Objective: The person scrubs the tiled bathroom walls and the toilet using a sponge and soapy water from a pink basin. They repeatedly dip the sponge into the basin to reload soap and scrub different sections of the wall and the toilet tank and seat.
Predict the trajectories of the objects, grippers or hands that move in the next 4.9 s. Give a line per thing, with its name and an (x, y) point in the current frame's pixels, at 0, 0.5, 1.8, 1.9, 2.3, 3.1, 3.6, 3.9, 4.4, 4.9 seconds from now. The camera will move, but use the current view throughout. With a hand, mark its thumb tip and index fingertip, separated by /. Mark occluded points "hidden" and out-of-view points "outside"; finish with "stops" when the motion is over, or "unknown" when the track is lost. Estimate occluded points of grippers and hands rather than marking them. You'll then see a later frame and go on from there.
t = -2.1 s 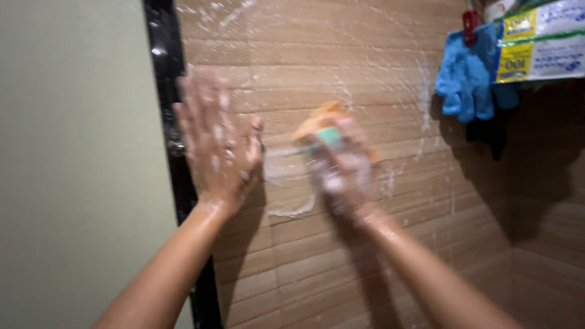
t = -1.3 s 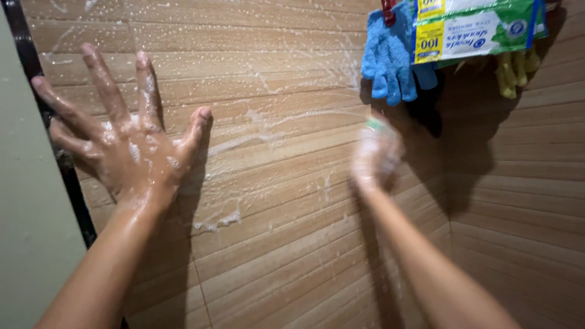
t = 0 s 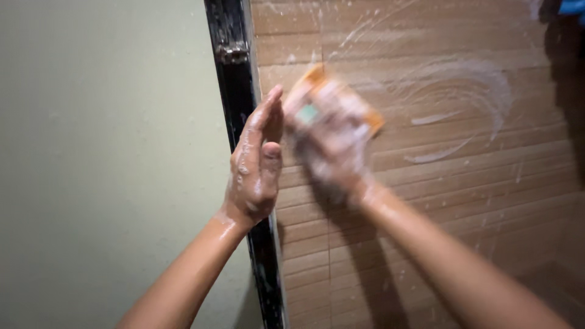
orange scrubbing sponge with green handle: (324, 111) (411, 102) (503, 111) (542, 97) outside (400, 127) (383, 122) (322, 263) (335, 282) (382, 216)
left hand: (276, 143)/(270, 93) (295, 165)/(315, 126) (448, 168)/(463, 120) (453, 170)/(466, 120) (440, 180)/(460, 133) (359, 162)/(368, 123) (324, 184)/(321, 141) (301, 195)/(300, 154) (318, 222)/(325, 192) (362, 211)/(375, 178)
right hand: (309, 154)/(299, 134) (374, 121)/(381, 102) (487, 140)/(503, 121) (528, 118)/(544, 104) (525, 124)/(531, 119) (383, 174)/(387, 150) (368, 144)/(369, 123) (312, 288)/(292, 278) (305, 310)/(292, 300) (365, 233)/(369, 220)

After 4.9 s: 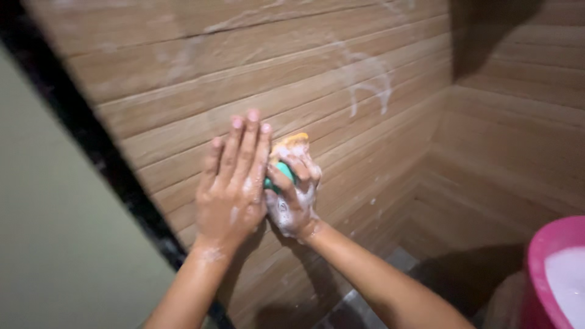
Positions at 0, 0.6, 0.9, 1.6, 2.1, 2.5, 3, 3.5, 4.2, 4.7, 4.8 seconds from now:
orange scrubbing sponge with green handle: (286, 163) (382, 105) (397, 153) (579, 290) (549, 238) (523, 193) (489, 134) (264, 108) (289, 139) (239, 220) (262, 194)
left hand: (260, 165)/(265, 125) (307, 160)/(318, 122) (322, 156)/(333, 122) (550, 294)/(553, 277) (538, 285)/(535, 281) (528, 300)/(555, 292) (447, 148)/(454, 124) (202, 129)/(206, 84) (156, 173)/(144, 143) (178, 208)/(165, 175) (183, 208)/(174, 176)
right hand: (273, 184)/(273, 170) (384, 110)/(382, 99) (395, 146)/(406, 134) (563, 313)/(562, 284) (548, 301)/(547, 297) (526, 306)/(525, 295) (514, 117)/(494, 122) (257, 133)/(267, 102) (281, 155)/(303, 120) (242, 242)/(217, 242) (259, 206)/(240, 193)

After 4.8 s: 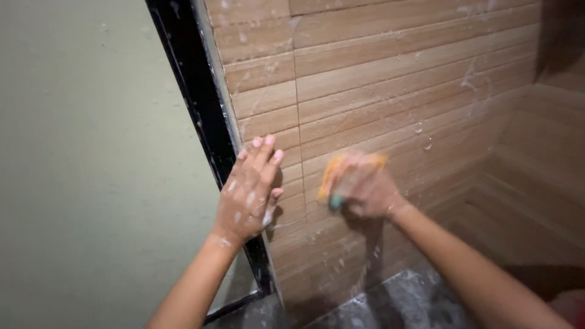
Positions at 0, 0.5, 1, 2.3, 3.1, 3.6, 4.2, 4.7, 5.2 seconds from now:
orange scrubbing sponge with green handle: (346, 179) (379, 169) (468, 136) (494, 150) (287, 165) (281, 120) (287, 173) (328, 170) (346, 186)
left hand: (281, 183)/(277, 149) (331, 159)/(346, 122) (412, 118)/(431, 74) (435, 181)/(459, 147) (267, 198)/(258, 189) (221, 197)/(236, 200) (231, 189)/(241, 192) (240, 191)/(247, 200) (235, 196)/(255, 209)
right hand: (338, 191)/(325, 175) (381, 173)/(393, 155) (461, 129)/(479, 124) (498, 141)/(506, 146) (281, 185)/(279, 163) (267, 141)/(282, 115) (273, 192)/(289, 169) (320, 182)/(333, 164) (331, 202)/(347, 180)

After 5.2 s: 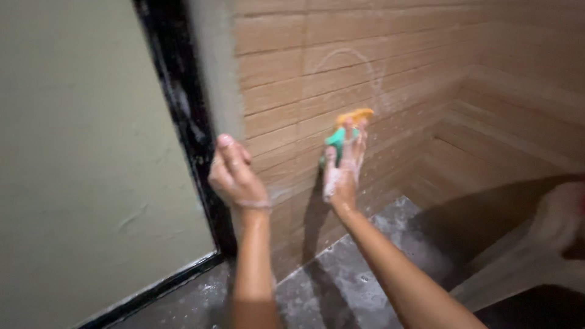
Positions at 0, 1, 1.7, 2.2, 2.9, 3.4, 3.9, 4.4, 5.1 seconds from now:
orange scrubbing sponge with green handle: (347, 131) (329, 158) (365, 142) (382, 112) (418, 156) (425, 154) (446, 130) (384, 98) (324, 152)
left hand: (221, 138)/(244, 157) (320, 138)/(309, 148) (335, 141)/(328, 142) (345, 121)/(355, 99) (390, 120)/(402, 85) (411, 126)/(434, 90) (419, 156)/(446, 126) (374, 172)/(389, 151) (355, 163)/(347, 154)
right hand: (328, 149)/(348, 123) (316, 176)/(329, 152) (342, 164)/(347, 154) (376, 131)/(392, 118) (413, 148)/(426, 141) (431, 145)/(436, 138) (451, 125)/(458, 120) (375, 129)/(398, 113) (344, 176)/(358, 164)

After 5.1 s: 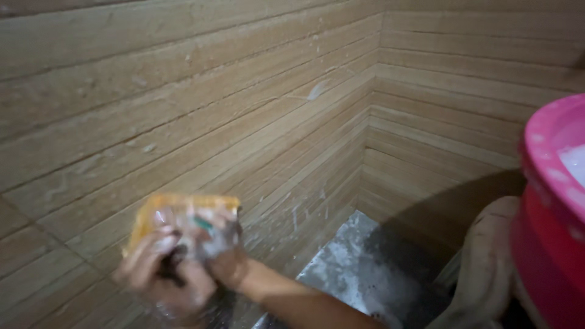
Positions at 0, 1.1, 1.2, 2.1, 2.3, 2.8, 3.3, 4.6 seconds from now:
orange scrubbing sponge with green handle: (186, 219) (212, 275) (191, 280) (203, 222) (184, 302) (250, 219) (282, 204) (284, 167)
left hand: (191, 244)/(164, 243) outside (2, 328)/outside (53, 318)/(19, 319) (75, 320)/(44, 318) (157, 256)/(136, 254) (267, 220)/(263, 207) (143, 292)/(134, 286)
right hand: (222, 237)/(237, 215) (222, 299)/(198, 310) (205, 305)/(173, 316) (205, 249)/(194, 232) outside (250, 218)/(267, 203) (274, 215)/(286, 198) (269, 178)/(279, 161)

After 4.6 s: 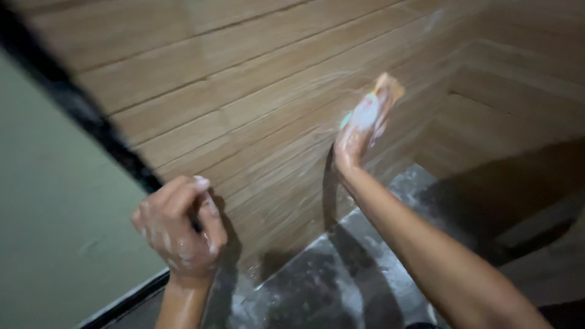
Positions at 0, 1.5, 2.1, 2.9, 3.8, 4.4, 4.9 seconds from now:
orange scrubbing sponge with green handle: (375, 101) (285, 216) (353, 181) (357, 190) (261, 281) (272, 219) (275, 251)
left hand: (207, 197)/(199, 186) (213, 246)/(203, 241) (265, 234)/(259, 227) (375, 205)/(380, 189) (322, 225)/(325, 212) (225, 230)/(223, 219) (215, 249)/(214, 239)
right hand: (352, 110)/(370, 92) (278, 225)/(289, 206) (331, 193)/(332, 189) (338, 229)/(333, 213) (311, 223)/(303, 211) (262, 251)/(244, 246) (276, 284)/(268, 283)

